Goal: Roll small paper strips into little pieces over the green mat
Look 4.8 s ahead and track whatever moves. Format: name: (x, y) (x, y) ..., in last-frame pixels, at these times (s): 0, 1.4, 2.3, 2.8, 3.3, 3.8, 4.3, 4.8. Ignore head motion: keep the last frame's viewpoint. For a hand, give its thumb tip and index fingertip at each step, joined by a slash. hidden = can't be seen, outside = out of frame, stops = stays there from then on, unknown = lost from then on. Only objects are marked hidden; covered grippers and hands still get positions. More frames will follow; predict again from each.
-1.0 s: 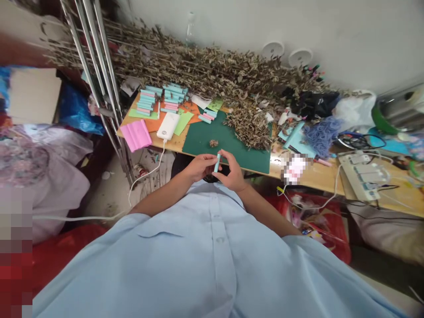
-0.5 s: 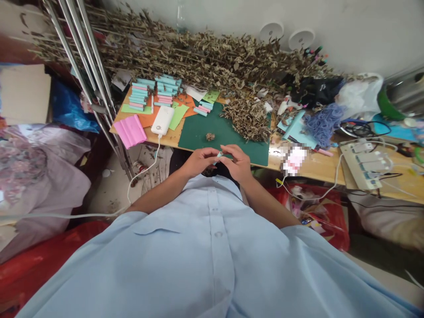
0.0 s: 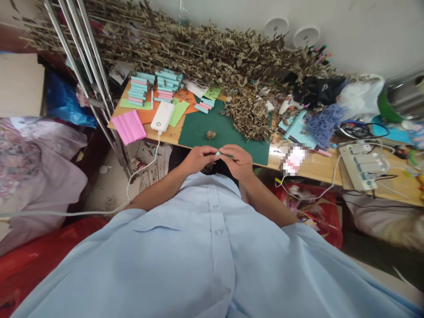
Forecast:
light blue paper roll: (218, 154) (213, 145) (195, 130) (168, 110) (129, 80) (139, 82) hidden hidden
left hand: (221, 157)/(220, 156) (215, 143)/(212, 143) (203, 131)/(203, 128) (176, 112)/(177, 107) (129, 90)/(133, 88) unknown
right hand: (221, 155)/(218, 151) (215, 153)/(217, 150) (210, 138)/(207, 135) (215, 140)/(213, 138) stops

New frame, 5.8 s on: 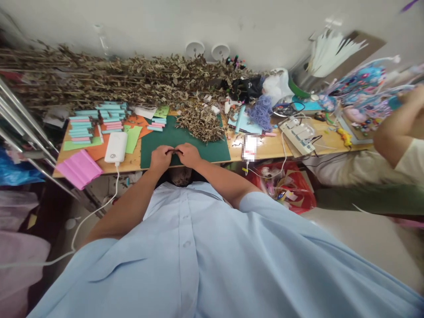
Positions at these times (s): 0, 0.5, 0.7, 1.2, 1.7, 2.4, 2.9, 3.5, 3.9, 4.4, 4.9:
right hand: (177, 152)/(174, 152) (179, 147)/(181, 146) (183, 144)/(184, 144) (177, 150)/(176, 150) (174, 151)/(175, 151) (176, 148)/(177, 148) (175, 150)/(177, 150) (174, 152)/(176, 152) (174, 147)/(175, 147) (175, 153)/(175, 153) (172, 151)/(175, 151)

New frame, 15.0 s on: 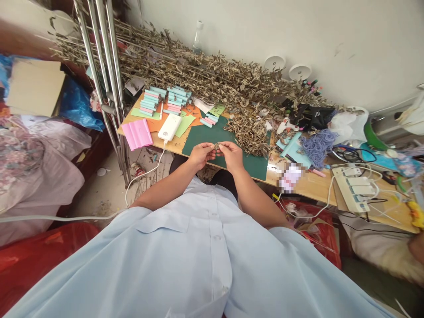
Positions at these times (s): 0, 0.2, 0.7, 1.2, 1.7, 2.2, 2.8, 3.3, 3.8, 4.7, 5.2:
right hand: (219, 145)/(219, 145) (216, 149)/(215, 149) (216, 150)/(216, 150) (220, 146)/(220, 148) (218, 151)/(214, 152) (230, 157)/(229, 145) (300, 179)/(301, 169) (273, 160)/(276, 153) (222, 154)/(223, 156) (215, 149)/(212, 149) (214, 151)/(210, 148)

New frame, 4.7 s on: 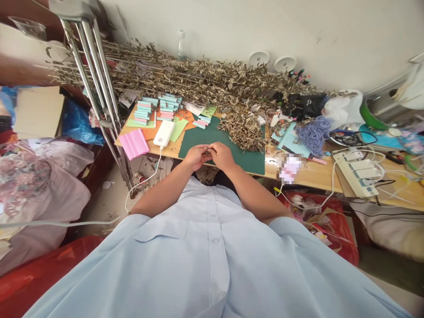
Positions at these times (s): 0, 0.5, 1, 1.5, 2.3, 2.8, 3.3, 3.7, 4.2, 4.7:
left hand: (210, 147)/(211, 147) (211, 144)/(208, 149) (210, 148)/(207, 148) (211, 148)/(209, 149) (212, 145)/(211, 148) (215, 150)/(212, 152) (210, 155)/(212, 156) (206, 145)/(208, 144) (195, 121)/(201, 120) (199, 120)/(202, 117)
right hand: (209, 149)/(206, 150) (208, 151)/(205, 149) (209, 152)/(204, 147) (210, 150)/(208, 149) (213, 149)/(210, 148) (214, 150)/(214, 149) (218, 149)/(214, 148) (217, 153)/(212, 153) stops

